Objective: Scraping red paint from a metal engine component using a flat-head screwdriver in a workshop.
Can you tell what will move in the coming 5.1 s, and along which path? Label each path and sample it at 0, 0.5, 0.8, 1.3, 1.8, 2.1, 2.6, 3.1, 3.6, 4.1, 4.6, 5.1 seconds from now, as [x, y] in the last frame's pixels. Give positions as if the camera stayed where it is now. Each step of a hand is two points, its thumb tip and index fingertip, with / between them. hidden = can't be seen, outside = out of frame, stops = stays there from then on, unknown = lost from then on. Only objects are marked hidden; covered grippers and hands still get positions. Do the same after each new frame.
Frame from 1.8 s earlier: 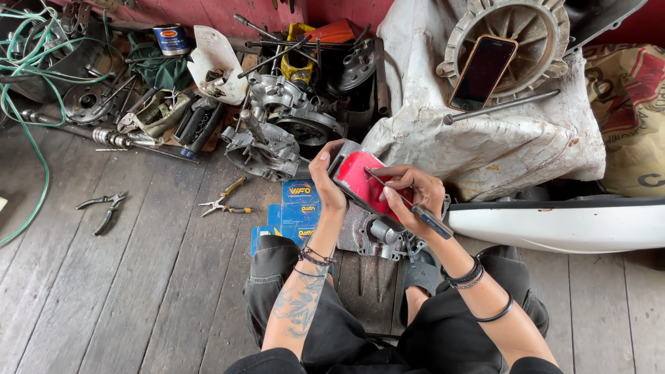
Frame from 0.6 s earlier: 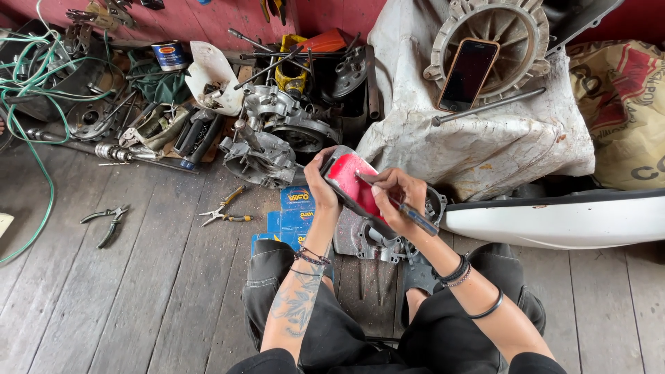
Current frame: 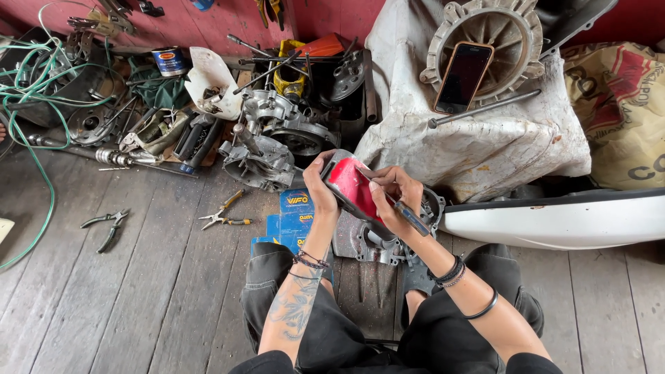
flat-head screwdriver: [395, 203] [393, 208] [390, 210] [389, 207] [395, 209] [389, 214] [391, 208] [389, 212] [386, 214] [393, 205] [406, 200] [430, 193]
left hand: [320, 159]/[342, 154] [312, 158]/[333, 150] [311, 158]/[331, 150] [313, 159]/[333, 152] [307, 159]/[334, 149] [305, 158]/[333, 148] [307, 159]/[333, 148] [302, 159]/[329, 148] [302, 159]/[329, 148] [308, 161]/[337, 152] [309, 162]/[341, 157] [311, 161]/[344, 155]
right hand: [373, 181]/[376, 187] [365, 194]/[370, 197] [363, 195]/[368, 199] [365, 188]/[369, 194] [369, 190]/[373, 196] [363, 192]/[368, 199] [374, 181]/[377, 190] [367, 190]/[372, 196] [362, 187]/[368, 195] [374, 176]/[376, 183] [382, 172]/[385, 173] [422, 161]/[412, 158]

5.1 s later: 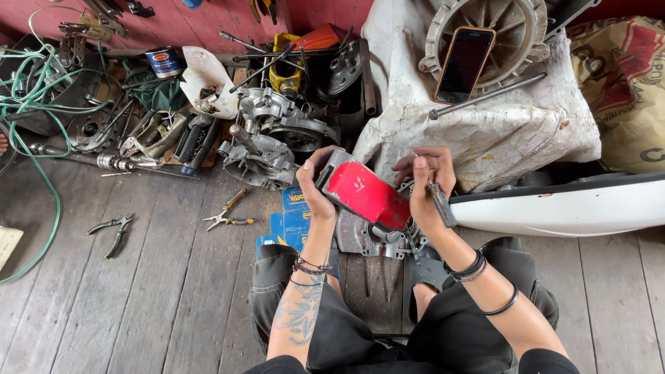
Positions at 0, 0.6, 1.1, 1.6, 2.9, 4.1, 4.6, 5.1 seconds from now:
red and grey metal engine cover: [365, 192] [374, 190] [394, 174] [397, 172] [406, 175] [421, 175] stops
flat-head screwdriver: [432, 189] [420, 193] [437, 184] [441, 184] [458, 186] [473, 183] [472, 180] [470, 178]
left hand: [308, 161]/[342, 153] [316, 153]/[351, 143] [383, 156]/[375, 128] [378, 156]/[370, 138] [361, 142]/[359, 133] [379, 159]/[382, 147] [371, 148]/[367, 152] [399, 169]/[394, 133]
right hand: [423, 157]/[412, 154] [386, 177]/[393, 189] [406, 164]/[412, 179] [411, 163]/[417, 177] [422, 165]/[429, 178] [435, 162]/[446, 178] stops

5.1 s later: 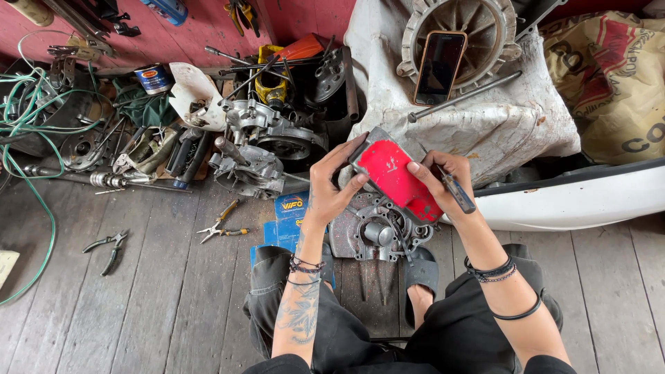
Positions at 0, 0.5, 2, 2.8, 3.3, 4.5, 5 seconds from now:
red and grey metal engine cover: [395, 176] [396, 177] [389, 183] [388, 186] [389, 178] [407, 140] [381, 173]
flat-head screwdriver: [447, 178] [448, 175] [430, 183] [427, 185] [427, 182] [429, 168] [424, 184]
left hand: [370, 174]/[365, 138] [373, 176]/[359, 144] [360, 163]/[359, 134] [362, 167]/[361, 153] [358, 159]/[349, 153] [347, 156]/[348, 151] [356, 148]/[359, 133]
right hand: [409, 163]/[421, 181] [414, 160]/[423, 178] [397, 157]/[398, 182] [384, 169]/[392, 184] [391, 169]/[406, 184] [404, 138]/[416, 163] [380, 169]/[394, 183]

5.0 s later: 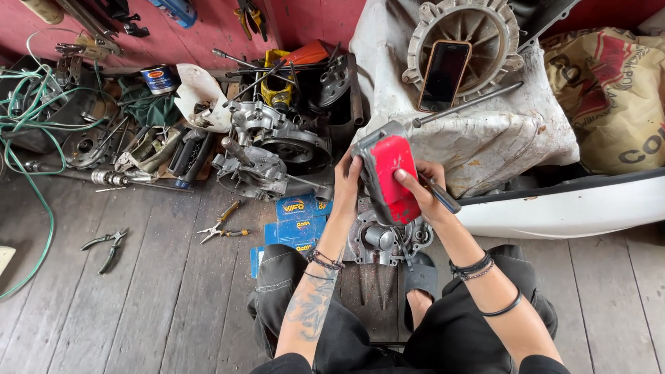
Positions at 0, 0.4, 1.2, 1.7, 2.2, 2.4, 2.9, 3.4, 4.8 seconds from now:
red and grey metal engine cover: [389, 175] [381, 182] [381, 204] [369, 198] [336, 200] [344, 195] [349, 181] [348, 180] [409, 204]
flat-head screwdriver: [430, 186] [426, 194] [457, 221] [425, 226] [391, 231] [402, 221] [386, 210] [403, 207] [479, 243]
left hand: [365, 149]/[367, 136] [361, 195]/[358, 123] [354, 192]/[361, 158] [352, 188]/[354, 157] [310, 192]/[319, 162] [325, 187]/[331, 158] [328, 176]/[337, 153] [327, 173]/[339, 152] [382, 186]/[388, 158]
right hand: [388, 171]/[401, 185] [388, 184]/[403, 198] [443, 188]/[428, 163] [389, 194]/[391, 177] [353, 206]/[356, 188] [376, 197]/[366, 186] [355, 190]/[359, 172] [365, 188]/[362, 181] [417, 214]/[433, 220]

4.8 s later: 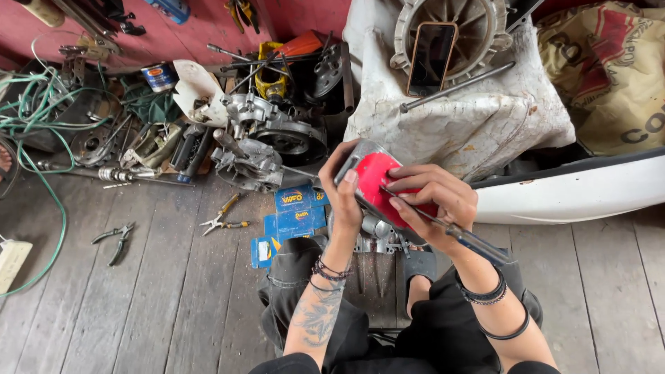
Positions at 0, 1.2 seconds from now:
red and grey metal engine cover: [381, 189] [360, 176]
flat-head screwdriver: [447, 225] [406, 214]
left hand: [353, 172]/[363, 144] [338, 154]/[349, 140]
right hand: [387, 199]/[403, 205] [361, 176]/[376, 193]

